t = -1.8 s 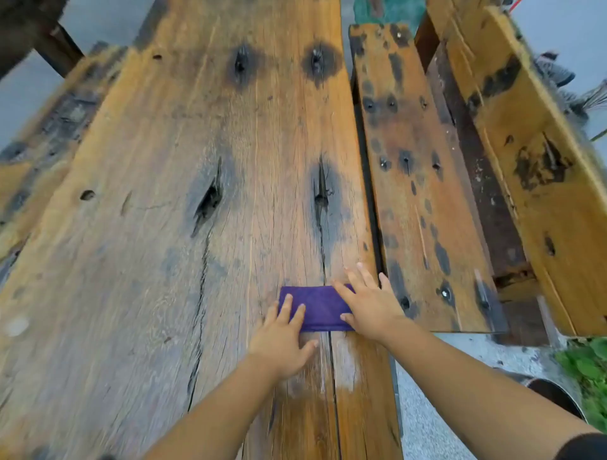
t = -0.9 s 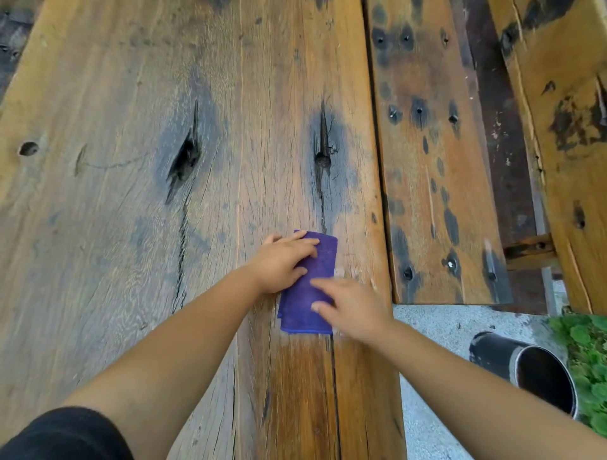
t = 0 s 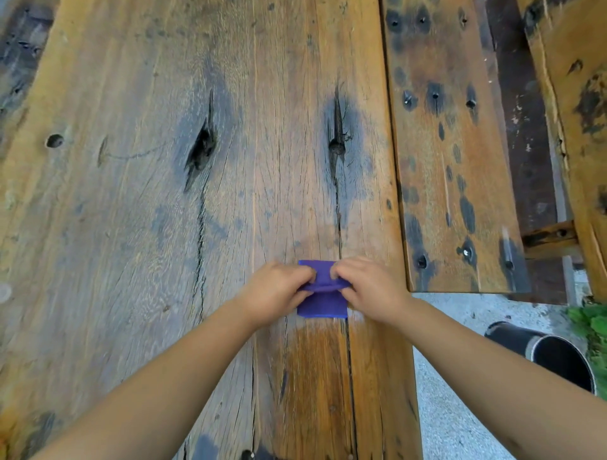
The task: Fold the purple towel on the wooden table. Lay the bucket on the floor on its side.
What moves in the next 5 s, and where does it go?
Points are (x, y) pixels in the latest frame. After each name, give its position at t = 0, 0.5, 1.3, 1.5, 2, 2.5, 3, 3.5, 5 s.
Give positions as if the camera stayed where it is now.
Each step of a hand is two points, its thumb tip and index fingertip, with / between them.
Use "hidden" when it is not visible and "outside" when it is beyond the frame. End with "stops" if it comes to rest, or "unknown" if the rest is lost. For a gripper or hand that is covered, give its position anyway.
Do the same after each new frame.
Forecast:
purple towel: (322, 289) (321, 295) (362, 372) (449, 444) outside outside outside (565, 436) (588, 418)
black bucket with metal rim: (543, 359) (543, 359) (543, 359) (543, 359) (543, 359) (543, 359) (543, 359) (543, 359) (496, 367)
left hand: (305, 292)/(306, 284) (315, 283)/(312, 272) (387, 410)/(377, 376) outside/(440, 449) outside outside outside (540, 407)/(548, 393) (504, 360)/(503, 341)
right hand: (345, 289)/(337, 283) (330, 295)/(328, 267) (377, 376)/(378, 368) (463, 454)/(464, 433) outside outside outside (562, 438)/(569, 437) (579, 413)/(591, 420)

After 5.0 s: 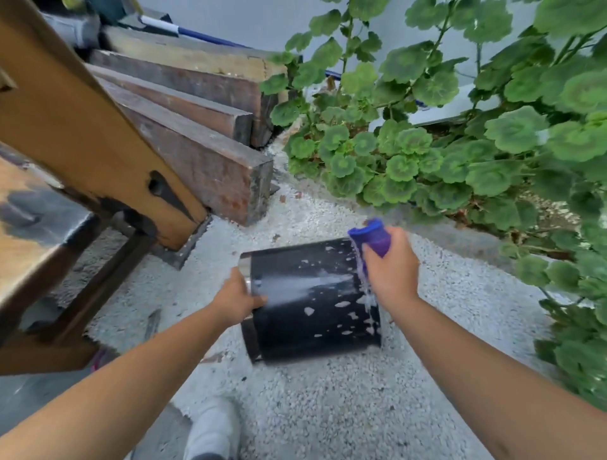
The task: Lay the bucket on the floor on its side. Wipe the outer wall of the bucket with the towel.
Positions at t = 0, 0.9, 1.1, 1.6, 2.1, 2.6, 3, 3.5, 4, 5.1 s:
purple towel: (372, 238) (282, 258) (278, 260) (329, 243) (274, 259) (336, 224) (270, 251) (359, 228) (352, 252) (376, 260)
black bucket with metal rim: (310, 300) (313, 298) (312, 299) (313, 299) (312, 297) (314, 299) (313, 298) (314, 284) (292, 282) (295, 283)
left hand: (264, 298)/(243, 279) (289, 298)/(268, 265) (288, 295)/(264, 259) (286, 294)/(259, 256) (284, 299)/(255, 256) (284, 294)/(263, 259) (274, 284)/(249, 260) (285, 252)/(270, 234) (279, 268)/(263, 224) (289, 273)/(273, 226)
right hand: (362, 245)/(373, 237) (271, 270)/(276, 246) (273, 272)/(272, 250) (318, 251)/(327, 236) (265, 274)/(271, 257) (329, 232)/(332, 223) (264, 260)/(271, 249) (355, 232)/(355, 230) (342, 253)/(347, 247) (373, 261)/(377, 257)

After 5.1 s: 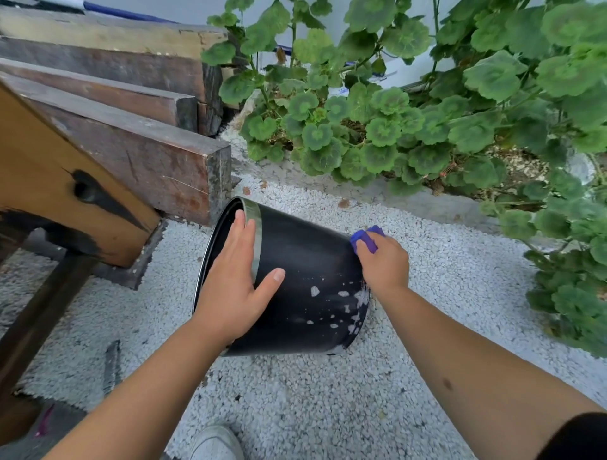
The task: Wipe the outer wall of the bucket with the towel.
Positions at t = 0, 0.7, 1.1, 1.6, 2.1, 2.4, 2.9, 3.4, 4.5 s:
purple towel: (366, 239) (334, 259) (377, 267) (378, 260) (342, 235) (379, 253) (329, 244) (295, 248) (309, 261)
left hand: (280, 267)/(250, 215) (252, 246)/(232, 214) (278, 247)/(252, 204) (273, 284)/(251, 228) (285, 285)/(259, 231) (294, 286)/(271, 228) (294, 285)/(271, 232) (287, 280)/(264, 229) (270, 272)/(252, 229)
right hand: (363, 240)/(365, 235) (324, 265)/(329, 250) (367, 270)/(373, 262) (377, 257)/(376, 250) (334, 241)/(337, 229) (371, 257)/(373, 252) (326, 234)/(331, 223) (288, 251)/(294, 228) (300, 273)/(302, 254)

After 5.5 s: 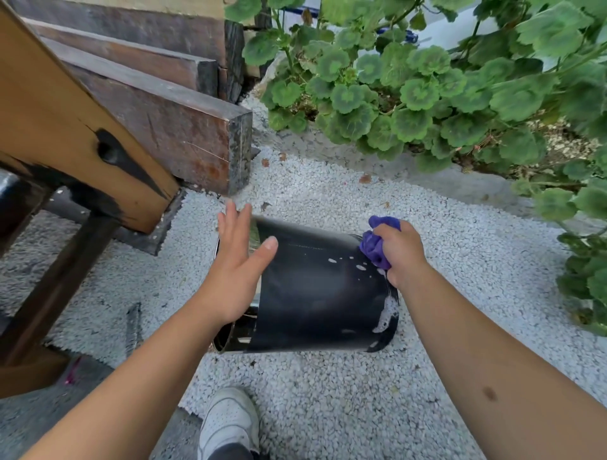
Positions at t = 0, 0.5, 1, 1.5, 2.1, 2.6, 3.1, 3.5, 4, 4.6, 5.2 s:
purple towel: (378, 242) (279, 219) (376, 251) (384, 246) (381, 223) (303, 206) (392, 242) (271, 189) (367, 235) (362, 223) (262, 193)
black bucket with metal rim: (305, 285) (304, 281) (301, 278) (305, 282) (304, 242) (306, 238) (304, 245) (305, 241) (296, 246) (286, 257) (303, 258)
left hand: (273, 236)/(248, 202) (302, 248)/(279, 197) (277, 230)/(260, 199) (262, 269)/(246, 224) (300, 180)/(287, 155) (291, 183)/(278, 167) (288, 189)/(278, 165) (269, 177)/(283, 180) (272, 187)/(263, 166) (244, 248)/(222, 193) (252, 174)/(272, 181)
right hand: (378, 239)/(375, 226) (280, 220)/(271, 187) (378, 253)/(370, 238) (362, 250)/(385, 236) (363, 228)/(382, 211) (285, 209)/(297, 193) (386, 245)/(384, 244) (260, 193)/(260, 166) (363, 230)/(368, 228) (355, 214)/(360, 209) (253, 197)/(248, 172)

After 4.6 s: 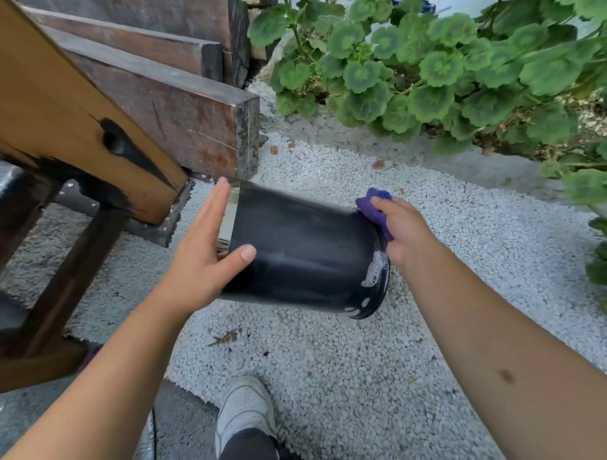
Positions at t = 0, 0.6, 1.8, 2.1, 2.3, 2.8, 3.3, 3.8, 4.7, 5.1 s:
purple towel: (377, 211) (273, 181) (288, 197) (366, 215) (399, 228) (412, 222) (321, 180) (409, 209) (366, 200) (405, 206)
black bucket with metal rim: (300, 248) (317, 249) (327, 252) (315, 248) (324, 247) (325, 250) (339, 230) (333, 226) (322, 228) (319, 228)
left hand: (255, 239)/(231, 182) (262, 161)/(283, 168) (261, 167)/(273, 199) (261, 170)/(254, 169) (286, 173)/(268, 166) (311, 242)/(292, 184) (323, 176)/(319, 174) (334, 178)/(322, 168) (283, 170)/(282, 168) (295, 195)/(278, 169)
right hand: (369, 201)/(375, 197) (263, 186)/(258, 159) (273, 209)/(272, 186) (362, 218)/(362, 205) (402, 227)/(400, 218) (414, 221)/(411, 213) (312, 191)/(311, 168) (407, 208)/(406, 199) (356, 205)/(359, 193) (398, 209)/(403, 197)

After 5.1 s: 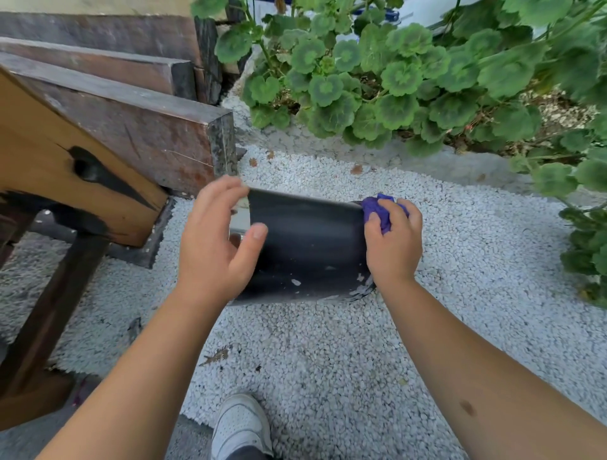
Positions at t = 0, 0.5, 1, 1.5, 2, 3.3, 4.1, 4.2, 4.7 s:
purple towel: (380, 212) (299, 184) (341, 204) (412, 202) (270, 216) (379, 198) (307, 209) (340, 208) (413, 217)
black bucket with metal rim: (292, 245) (295, 238) (287, 234) (290, 236) (297, 242) (300, 257) (292, 258) (290, 260) (287, 260)
left hand: (263, 216)/(249, 189) (266, 203)/(255, 177) (246, 199)/(233, 178) (259, 199)/(241, 177) (242, 200)/(245, 175) (256, 216)/(222, 175) (273, 224)/(234, 185) stops
right hand: (374, 216)/(378, 203) (295, 191)/(295, 165) (330, 217)/(332, 202) (407, 200)/(429, 182) (250, 230)/(257, 216) (369, 195)/(375, 189) (297, 222)/(297, 206) (328, 222)/(327, 207) (408, 209)/(426, 195)

